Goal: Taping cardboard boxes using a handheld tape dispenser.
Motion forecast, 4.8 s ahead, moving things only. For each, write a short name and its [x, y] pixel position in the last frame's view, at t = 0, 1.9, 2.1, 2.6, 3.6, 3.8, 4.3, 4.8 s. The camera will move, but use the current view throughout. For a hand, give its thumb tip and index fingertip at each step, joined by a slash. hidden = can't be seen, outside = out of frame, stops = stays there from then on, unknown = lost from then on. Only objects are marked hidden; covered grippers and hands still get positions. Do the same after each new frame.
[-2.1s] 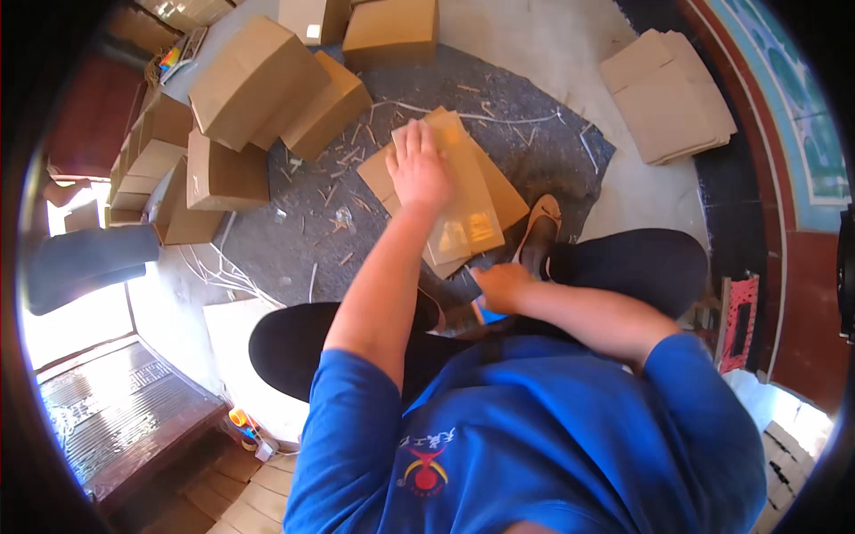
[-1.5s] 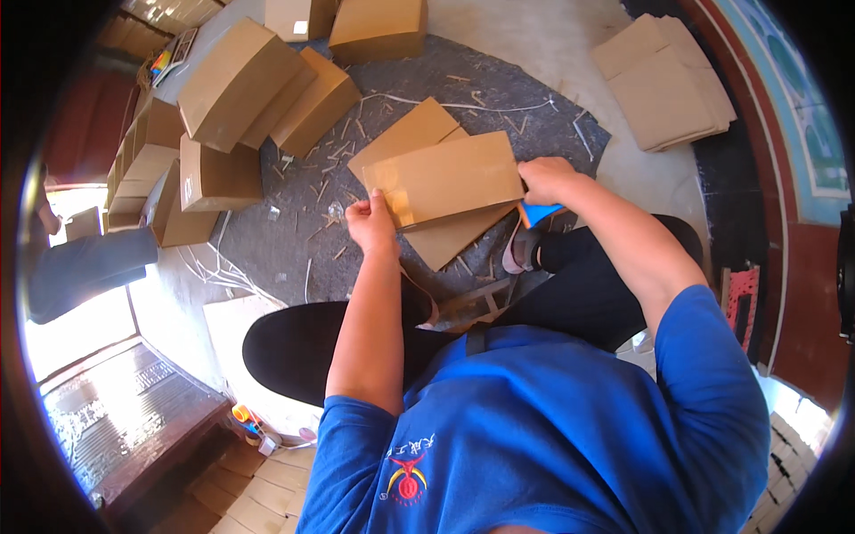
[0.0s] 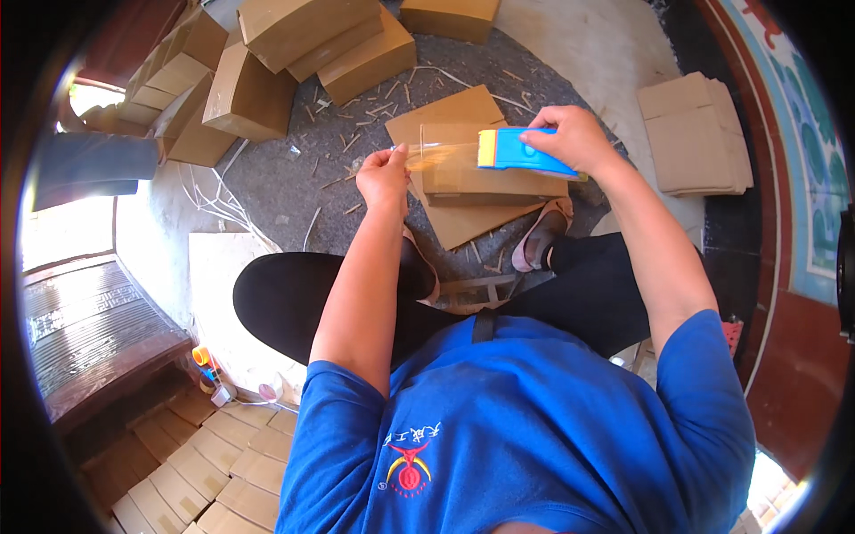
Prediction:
blue handheld tape dispenser: [528, 151] [588, 169] [585, 168] [587, 167] [584, 193] [598, 201] [595, 199] [571, 215]
brown cardboard box: [488, 166] [504, 160] [501, 163] [501, 161] hidden hidden [494, 159] [496, 161]
left hand: [405, 144]/[399, 153] [448, 147]/[416, 122] [517, 191]/[504, 147] [552, 195]/[528, 142] unknown
right hand: [525, 141]/[533, 134] [592, 163]/[595, 158] [589, 161]/[593, 157] [589, 162]/[593, 157] [560, 196]/[554, 176] [570, 202]/[567, 191] [566, 192]/[556, 152] [555, 212]/[570, 153]

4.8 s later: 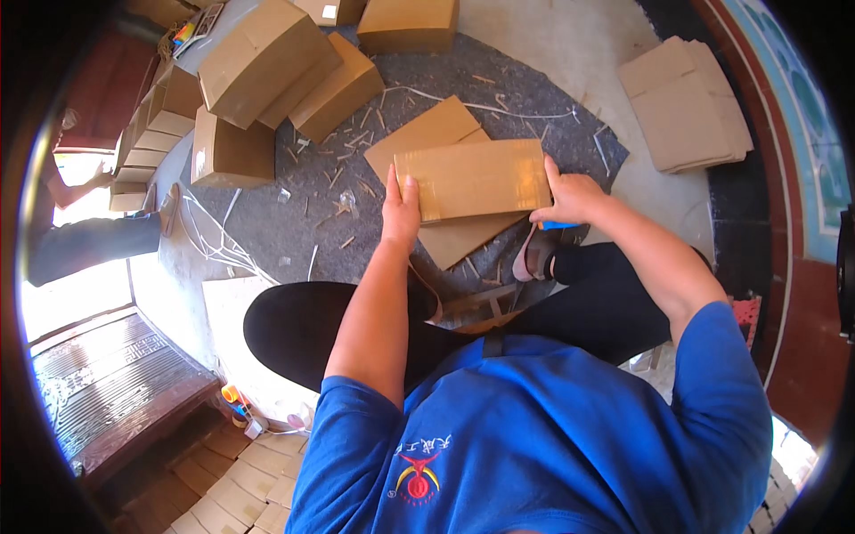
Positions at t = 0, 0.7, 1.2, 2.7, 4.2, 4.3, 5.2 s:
blue handheld tape dispenser: [561, 220] [556, 234] [526, 48] [529, 206] [540, 175] [545, 174] [548, 182]
brown cardboard box: [472, 180] [479, 181] outside outside stops
brown cardboard box: [434, 128] [434, 128] [434, 128] [445, 170] [450, 169] [453, 167] [453, 177]
left hand: [418, 181]/[394, 165] [419, 180]/[407, 183] [372, 16]/[342, 20] [488, 218]/[450, 193] [467, 225]/[459, 186] [475, 239]/[470, 204] [464, 146]/[452, 106]
right hand: [543, 220]/[552, 155] [538, 214]/[541, 198] [509, 35]/[528, 7] [503, 192]/[525, 173] [482, 147]/[493, 160] [484, 146]/[495, 160] [481, 153]/[491, 164]

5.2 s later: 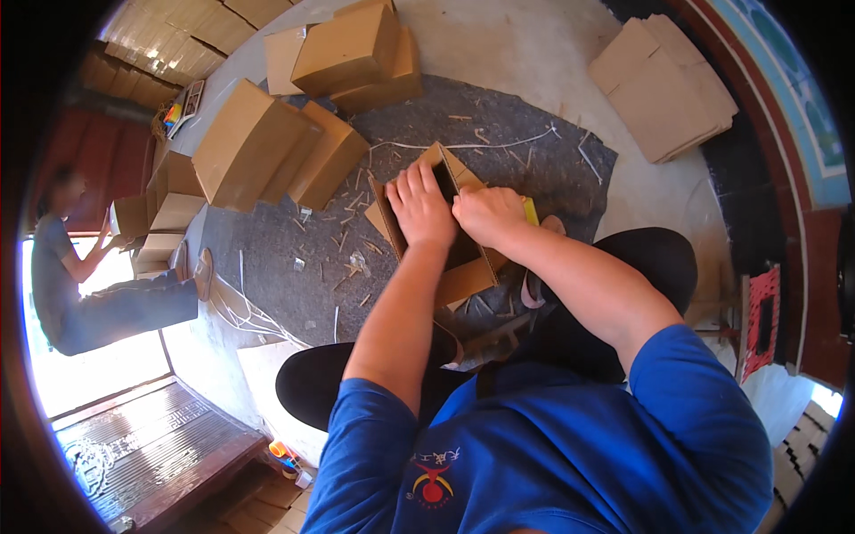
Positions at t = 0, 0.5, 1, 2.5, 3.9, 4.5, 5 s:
blue handheld tape dispenser: [525, 214] [515, 215] [516, 245] [537, 240] [465, 166] [463, 162] [463, 173]
left hand: [439, 197]/[418, 162] [405, 211]/[369, 191] [427, 205]/[402, 182] [440, 240]/[427, 214] [395, 158]/[421, 166] [366, 207]/[372, 211] [391, 225]/[391, 217]
right hand: [454, 204]/[467, 210] [447, 209]/[457, 208] [448, 280]/[450, 222] [501, 270]/[486, 233] [478, 157]/[475, 145] [469, 154]/[467, 144] [467, 165]/[467, 157]

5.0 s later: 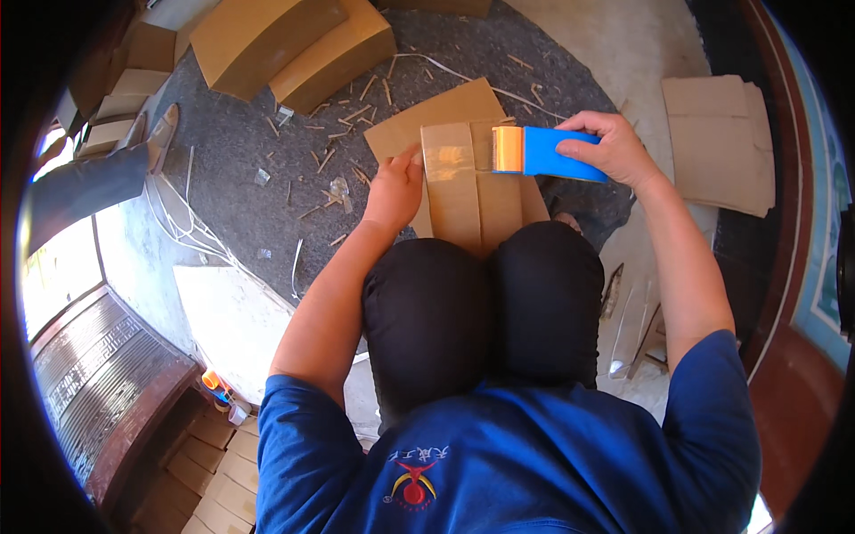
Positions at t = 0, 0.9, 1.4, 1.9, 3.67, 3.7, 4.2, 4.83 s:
blue handheld tape dispenser: [549, 154] [595, 155] [537, 160] [555, 177] [613, 274] [595, 268] [583, 262] [568, 252]
brown cardboard box: [470, 187] [468, 190] [469, 186] [449, 188] [508, 334] stops
left hand: [419, 167]/[418, 155] [479, 129]/[473, 122] [437, 102]/[442, 106] [388, 114]/[402, 122] [487, 234]/[529, 240] [483, 222]/[512, 225] [414, 253]/[417, 259] [406, 265]/[381, 261]
right hand: [562, 150]/[559, 136] [604, 150]/[603, 138] [537, 161]/[547, 149] [515, 174]/[509, 161] [660, 284]/[648, 241] [636, 273]/[624, 233] [595, 262]/[594, 241] [579, 252]/[575, 234]

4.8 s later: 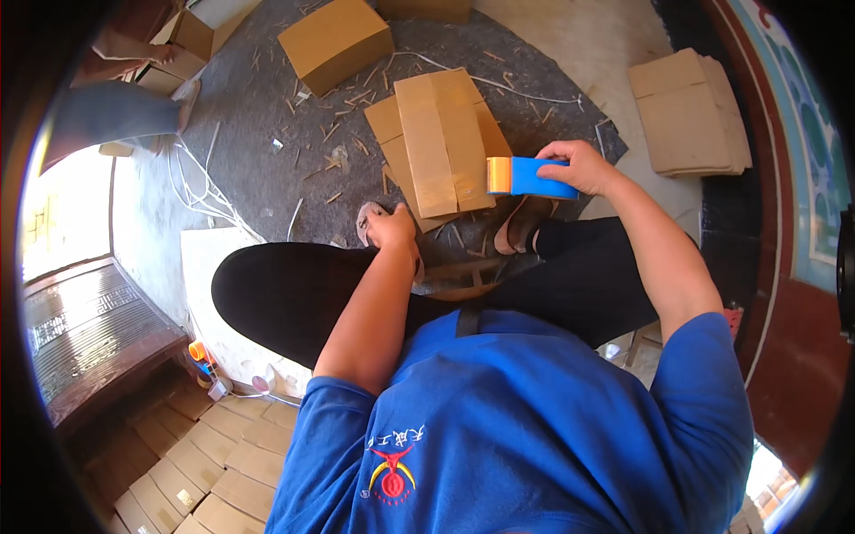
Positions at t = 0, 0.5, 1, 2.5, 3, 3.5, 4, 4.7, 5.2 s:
blue handheld tape dispenser: [533, 178] [539, 178] [564, 174] [455, 263] [548, 202] [596, 180] [537, 159] [508, 133] [485, 136]
brown cardboard box: [445, 143] [447, 139] hidden [443, 147] [467, 146] stops
left hand: [393, 209]/[371, 208] [489, 204]/[456, 154] unknown
right hand: [542, 174]/[538, 164] [544, 177]/[549, 164] [567, 175]/[580, 161] [457, 251]/[464, 238] [543, 187]/[548, 174] [588, 177]/[596, 162] [552, 158]/[549, 141] [510, 124]/[519, 115] [481, 130]/[496, 120]

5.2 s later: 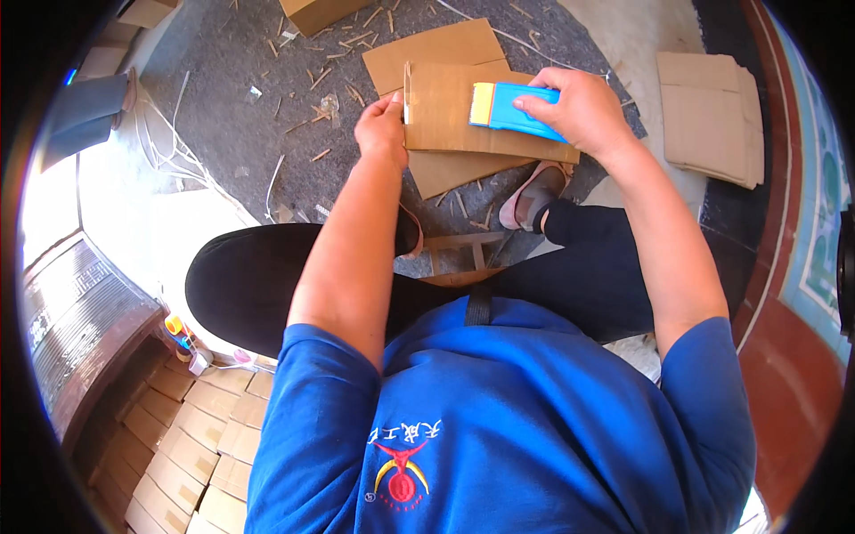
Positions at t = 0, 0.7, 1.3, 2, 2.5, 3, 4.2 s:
blue handheld tape dispenser: [521, 109] [554, 119] [586, 125] [624, 138] [596, 133] [636, 169] [606, 171]
left hand: [398, 94]/[396, 98] [449, 82]/[409, 53] [506, 104]/[493, 63] [554, 130]/[555, 89] [565, 138]/[564, 96] [550, 129]/[557, 94] [425, 73]/[380, 55]
right hand: [520, 103]/[536, 92] [555, 112]/[561, 103] [588, 118]/[597, 113] [630, 136]/[634, 126] [595, 131]/[604, 129] [583, 158]/[584, 139] [574, 158]/[577, 116]

